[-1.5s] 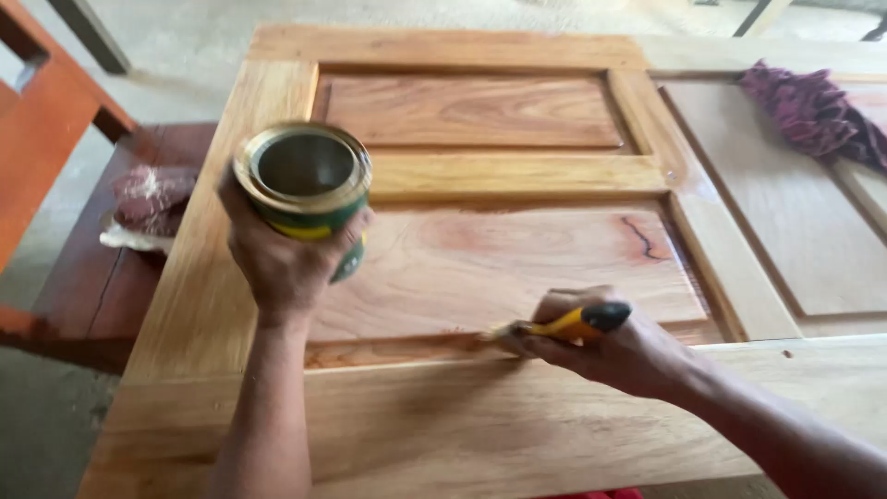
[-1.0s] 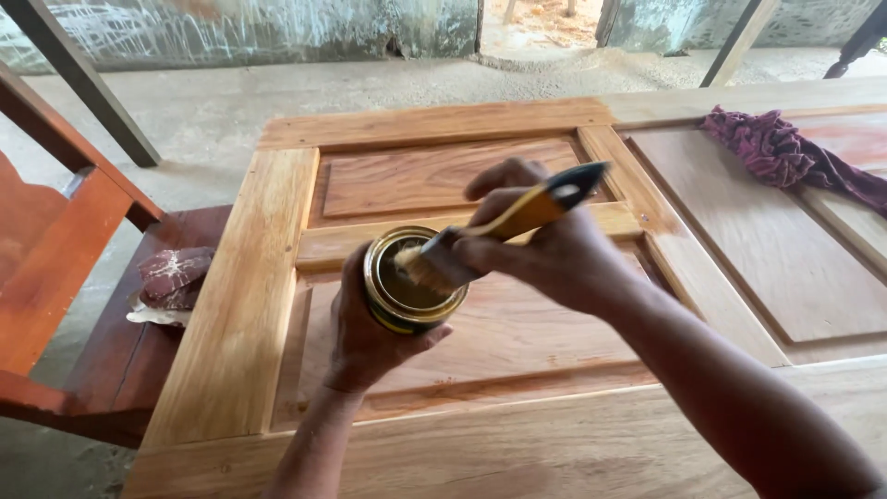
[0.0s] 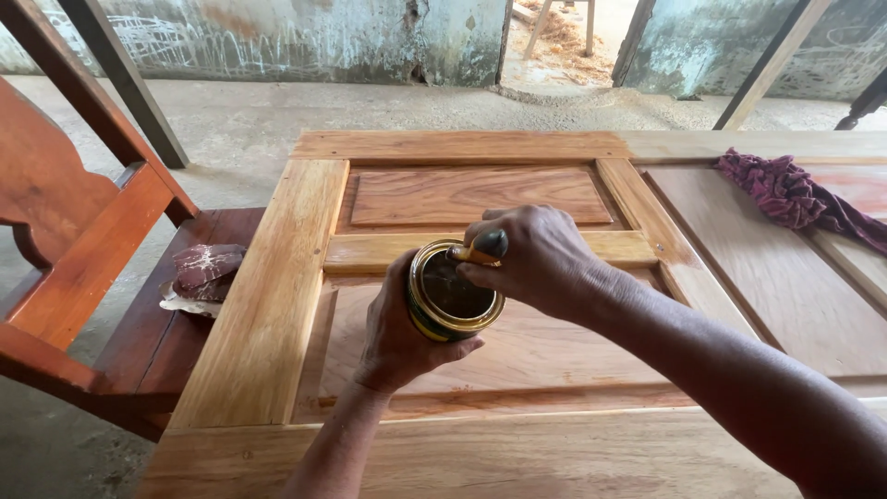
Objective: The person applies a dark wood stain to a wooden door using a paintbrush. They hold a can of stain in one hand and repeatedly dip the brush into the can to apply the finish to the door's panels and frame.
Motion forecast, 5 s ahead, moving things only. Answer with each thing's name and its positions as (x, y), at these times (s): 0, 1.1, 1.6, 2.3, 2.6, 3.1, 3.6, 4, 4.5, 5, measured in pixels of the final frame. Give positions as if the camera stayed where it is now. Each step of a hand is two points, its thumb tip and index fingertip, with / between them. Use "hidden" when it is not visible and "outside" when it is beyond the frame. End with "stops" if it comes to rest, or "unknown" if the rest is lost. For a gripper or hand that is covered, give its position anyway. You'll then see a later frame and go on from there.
green and yellow stain can: (455, 292) (443, 287) (320, 260) (177, 273) (191, 274) stops
yellow-handled paintbrush: (474, 252) (491, 211) (534, 221) (378, 296) (375, 247) (356, 278) (352, 275) (357, 239) (341, 336) (279, 351)
left hand: (480, 341)/(422, 249) (473, 332)/(413, 247) (365, 274)/(281, 225) (226, 263)/(111, 251) (242, 265)/(136, 248) stops
right hand: (463, 277)/(472, 260) (473, 241)/(503, 233) (505, 260)/(507, 246) (362, 307)/(371, 310) (357, 250)/(366, 254) (339, 281)/(347, 282) (335, 274)/(344, 278) (340, 236)/(349, 240) (323, 341)/(334, 345) (282, 392)/(265, 381)

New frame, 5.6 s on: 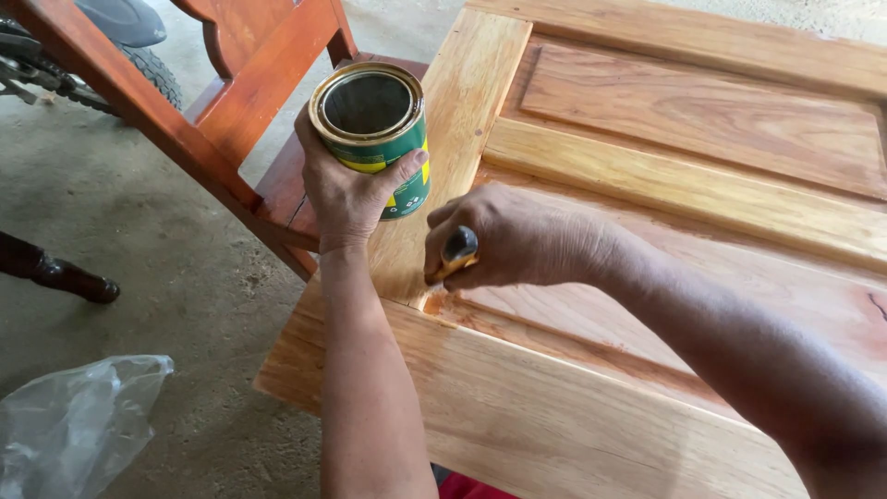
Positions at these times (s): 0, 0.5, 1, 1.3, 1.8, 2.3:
yellow-handled paintbrush: (452, 261) (459, 222) (516, 123) (513, 148) (529, 157) (543, 166)
right hand: (450, 295)/(435, 278) (455, 253)/(444, 238) (498, 148)/(502, 132) (493, 168)/(514, 159) (502, 172)/(528, 166) (529, 182)/(538, 178)

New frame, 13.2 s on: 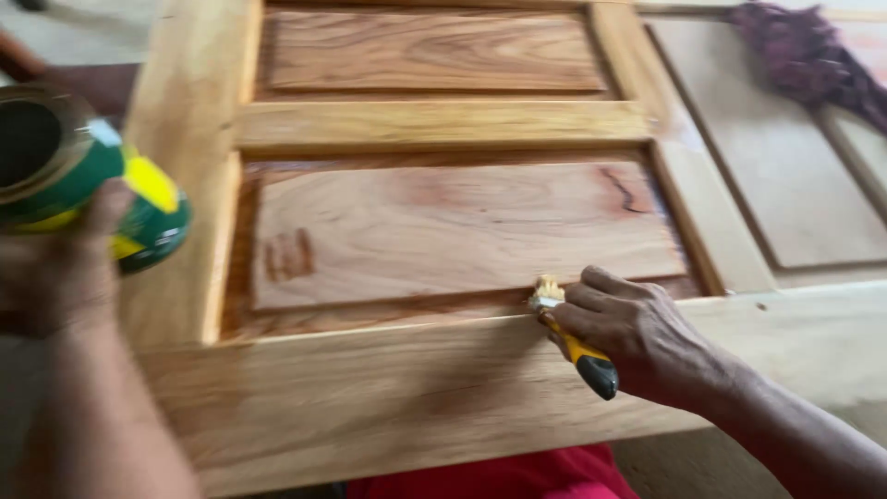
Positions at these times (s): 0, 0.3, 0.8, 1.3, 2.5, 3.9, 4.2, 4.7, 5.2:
green and yellow stain can: hidden (35, 181) (23, 195) (15, 188) (62, 208) (33, 197) (123, 208) (105, 196) (92, 199)
yellow-handled paintbrush: (571, 340) (418, 339) (342, 321) (306, 310) (272, 322) (644, 265) (631, 263) (655, 262) (524, 232)
right hand: (574, 340)/(549, 317) (402, 345)/(398, 331) (327, 339)/(338, 316) (291, 336)/(291, 313) (205, 347)/(228, 332) (614, 277)/(625, 275) (598, 266)/(619, 263) (618, 257)/(629, 266) (503, 243)/(523, 248)

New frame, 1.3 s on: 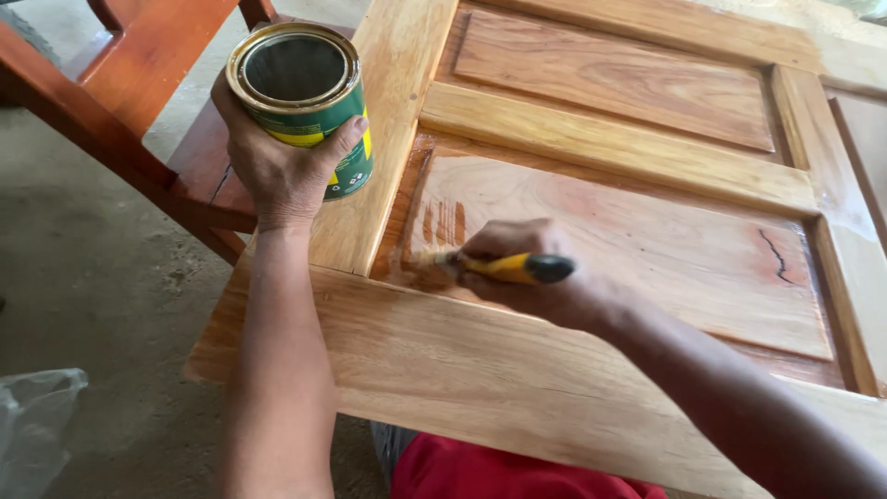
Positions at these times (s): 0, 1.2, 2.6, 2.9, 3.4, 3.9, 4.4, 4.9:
green and yellow stain can: (302, 107) (316, 131) (310, 116) (349, 143) (364, 128) (384, 126) (376, 136) (442, 146)
yellow-handled paintbrush: (488, 266) (468, 267) (815, 324) (800, 318) (819, 326) (680, 256) (797, 310) (795, 320)
left hand: (359, 125)/(253, 68) (360, 125)/(256, 91) (353, 147)/(292, 92) (361, 144)/(345, 115) (400, 147)/(337, 83) (433, 143)/(339, 66) (426, 149)/(359, 72) (490, 183)/(421, 96)
right hand: (471, 284)/(472, 266) (404, 272)/(423, 265) (774, 327)/(785, 329) (759, 311)/(784, 314) (776, 310)/(784, 322) (656, 262)/(673, 272) (763, 293)/(767, 308) (769, 310)/(790, 324)

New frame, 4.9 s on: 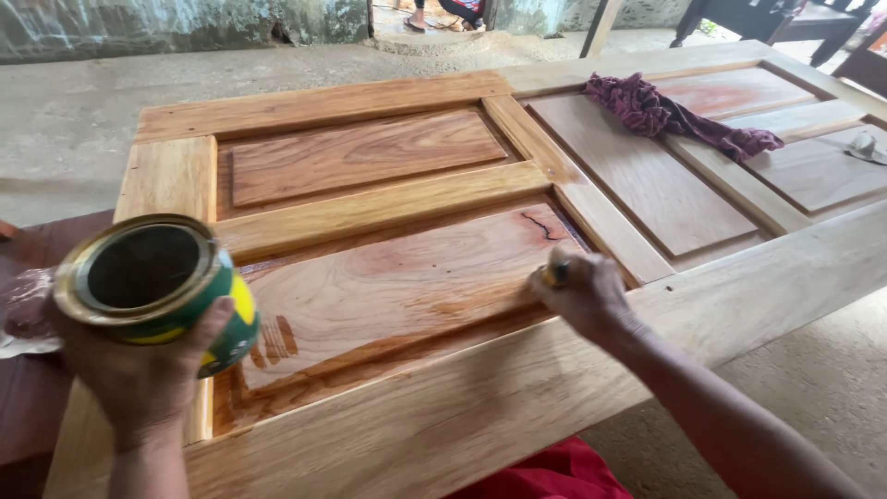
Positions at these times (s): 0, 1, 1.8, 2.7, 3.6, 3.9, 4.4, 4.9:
green and yellow stain can: (159, 295) (269, 308) (265, 309) (258, 313) (5, 334) outside outside (2, 327)
yellow-handled paintbrush: (554, 272) (280, 261) (248, 239) (262, 212) (341, 255) (298, 280) (370, 276) (221, 346)
left hand: (227, 303)/(117, 265) (325, 347)/(224, 265) (311, 340)/(218, 266) (307, 338)/(209, 270) (78, 322)/outside (46, 320)/outside (72, 314)/outside (77, 312)/outside
right hand: (537, 273)/(554, 276) (285, 298)/(284, 273) (245, 270)/(265, 247) (269, 250)/(292, 234) (326, 304)/(316, 289) (267, 306)/(272, 297) (335, 297)/(345, 294) (208, 378)/(214, 366)

